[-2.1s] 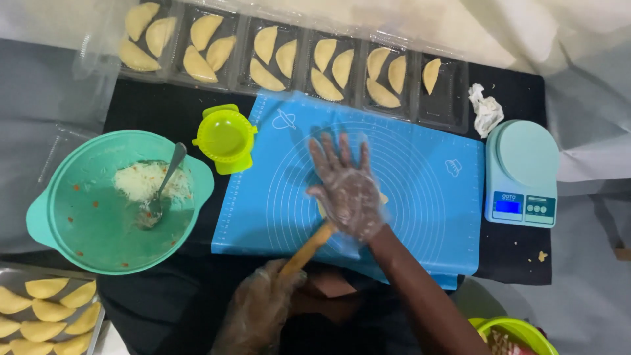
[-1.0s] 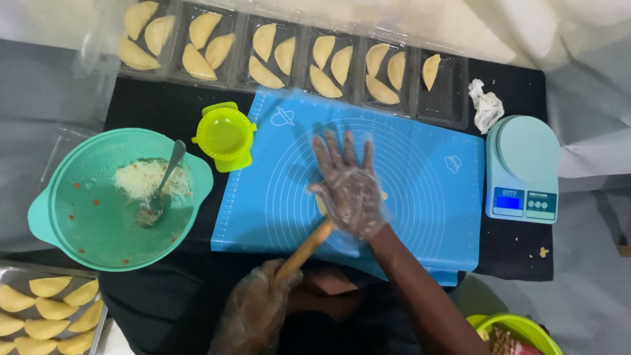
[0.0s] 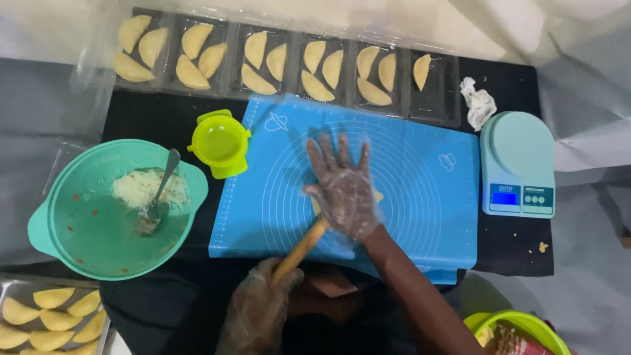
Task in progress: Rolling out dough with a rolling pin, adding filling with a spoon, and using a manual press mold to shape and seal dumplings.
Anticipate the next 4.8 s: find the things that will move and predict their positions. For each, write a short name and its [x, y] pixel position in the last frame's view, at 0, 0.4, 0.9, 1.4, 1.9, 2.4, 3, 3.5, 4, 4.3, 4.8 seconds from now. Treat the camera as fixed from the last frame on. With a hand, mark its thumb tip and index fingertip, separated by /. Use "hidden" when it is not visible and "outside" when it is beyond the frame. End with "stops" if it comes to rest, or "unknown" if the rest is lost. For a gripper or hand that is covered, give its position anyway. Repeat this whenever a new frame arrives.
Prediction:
wooden rolling pin: [312, 238] [302, 217] [367, 227] [373, 213] [375, 189] [382, 171] [374, 212] [375, 189] [383, 167] [378, 173] [365, 210]
left hand: [295, 273]/[286, 262] [261, 260]/[267, 269] [336, 207]/[321, 212] [358, 173]/[346, 134] [363, 126]/[349, 87] [340, 105]/[349, 58] [355, 192]/[347, 148] [370, 139]/[349, 102] [371, 106]/[347, 63] [362, 136]/[341, 93] [351, 180]/[334, 143]
right hand: [297, 191]/[309, 140] [275, 192]/[281, 135] [365, 238]/[369, 222] [378, 203]/[387, 168] [402, 164]/[406, 121] [419, 135]/[436, 106] [387, 219]/[385, 205] [388, 173]/[404, 132] [399, 140]/[432, 110] [382, 186]/[389, 172] [368, 212]/[372, 186]

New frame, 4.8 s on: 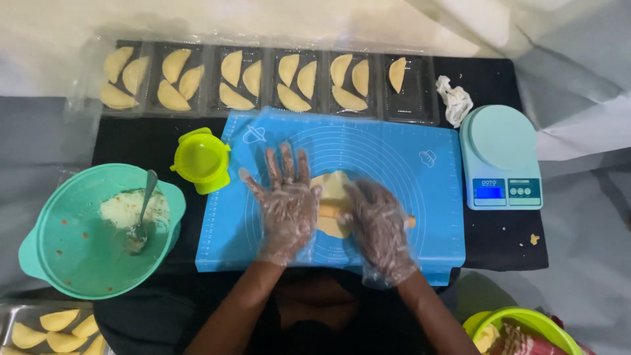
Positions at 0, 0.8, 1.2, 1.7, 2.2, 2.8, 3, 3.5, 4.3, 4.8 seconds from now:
wooden rolling pin: [340, 213] [340, 169] [343, 174] [354, 215] [372, 192] [355, 226] [355, 225] [373, 192] [362, 217] [379, 189]
left hand: [322, 184]/[304, 150] [312, 101]/[288, 63] [319, 125]/[298, 88] [351, 183]/[349, 143] [388, 154]/[387, 110] [355, 198]/[345, 149] [358, 204]/[348, 154] [405, 153]/[406, 106] [366, 204]/[367, 157] [406, 154]/[404, 108]
right hand: [345, 215]/[347, 188] [378, 132]/[390, 94] [357, 182]/[360, 169] [370, 231]/[368, 206] [379, 211]/[383, 190] [357, 244]/[362, 224] [365, 237]/[366, 210] [387, 215]/[387, 185] [375, 236]/[373, 202] [393, 212]/[390, 179]

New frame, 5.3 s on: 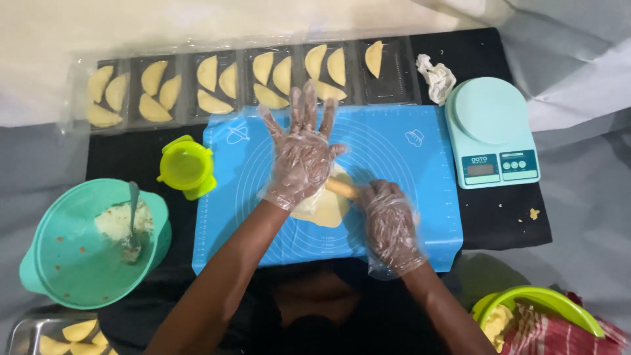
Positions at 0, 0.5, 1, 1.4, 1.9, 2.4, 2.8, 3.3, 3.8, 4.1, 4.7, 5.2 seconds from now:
wooden rolling pin: [349, 191] [328, 213] [315, 229] [321, 233] [325, 207] [316, 235] [341, 211] [346, 212] [342, 243] [335, 259] [328, 269] [350, 275]
left hand: [368, 142]/[352, 95] [317, 182]/[308, 143] [303, 206]/[290, 168] [293, 217]/[287, 181] [309, 187]/[303, 152] [293, 228]/[285, 189] [312, 206]/[299, 169] [319, 216]/[312, 179] [311, 264]/[306, 223] [313, 251]/[299, 213] [363, 213]/[367, 172] [404, 233]/[403, 183]
right hand: [366, 206]/[362, 188] [341, 225]/[339, 209] [343, 251]/[324, 224] [329, 242]/[323, 221] [333, 215]/[332, 201] [317, 247]/[320, 234] [348, 212]/[347, 198] [353, 220]/[349, 206] [369, 260]/[345, 234] [347, 278]/[344, 252] [322, 281]/[320, 270] [335, 290]/[334, 274]

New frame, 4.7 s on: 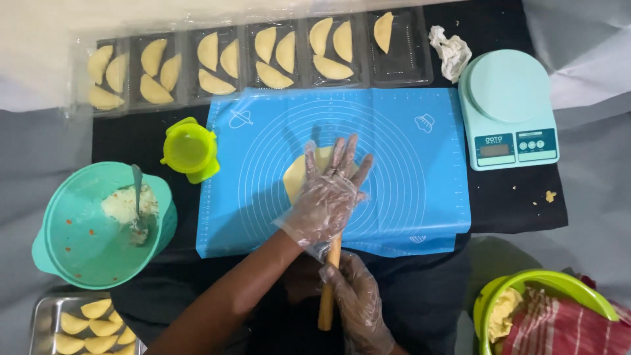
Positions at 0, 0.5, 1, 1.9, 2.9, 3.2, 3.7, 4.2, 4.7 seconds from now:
wooden rolling pin: [333, 254] [356, 261] [333, 249] [341, 242] [383, 243] [352, 240] [321, 236] [289, 230] [259, 220]
left hand: [370, 198]/[375, 155] [412, 218]/[412, 165] [359, 181]/[346, 135] [355, 167]/[339, 124] [406, 235]/[414, 204] [348, 271]/[359, 266] [327, 259]/[332, 256] [316, 288]/[301, 250] [261, 255]/[266, 246]
right hand: [327, 267]/[325, 254] [340, 275]/[339, 259] [324, 263]/[321, 277] [335, 265]/[326, 262] [376, 274]/[368, 258] [345, 291]/[366, 258] [306, 192]/[305, 161] [238, 186]/[233, 143] [214, 175]/[199, 122]

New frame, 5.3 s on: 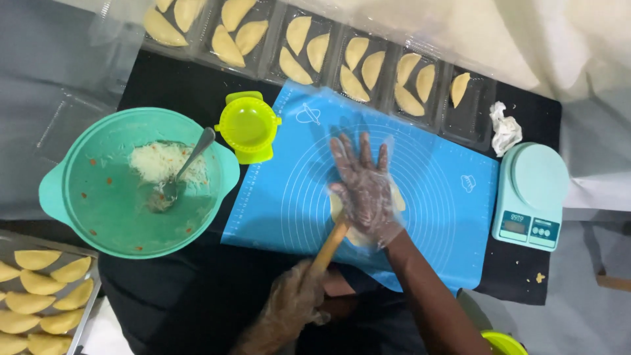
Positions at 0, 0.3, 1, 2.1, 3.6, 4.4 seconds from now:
wooden rolling pin: [335, 239] [315, 229] [344, 234] [345, 220] [327, 235] [350, 250]
left hand: [327, 313]/[322, 268] [305, 259]/[309, 261] [333, 252]/[310, 249] [331, 240]/[320, 222] [317, 268]/[305, 250] [346, 307]/[340, 285]
right hand: [330, 190]/[336, 139] [291, 170]/[308, 116] [370, 180]/[380, 154] [388, 166]/[397, 139] [324, 188]/[340, 133] [340, 278]/[335, 268]

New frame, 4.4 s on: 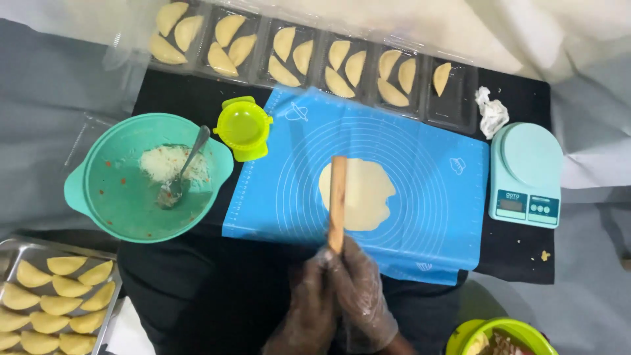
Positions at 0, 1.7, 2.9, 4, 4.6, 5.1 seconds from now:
wooden rolling pin: [336, 225] [359, 222] [364, 221] [391, 198] [399, 163] [436, 175]
left hand: [333, 275]/[326, 255] [387, 172]/[387, 137] [370, 179]/[370, 140] [383, 179]/[369, 141] [379, 114]/[356, 62] [307, 169]/[292, 133]
right hand: [328, 252]/[326, 245] [365, 242]/[366, 213] [360, 234]/[363, 213] [396, 207]/[382, 194] [398, 173]/[392, 138] [428, 172]/[434, 162]

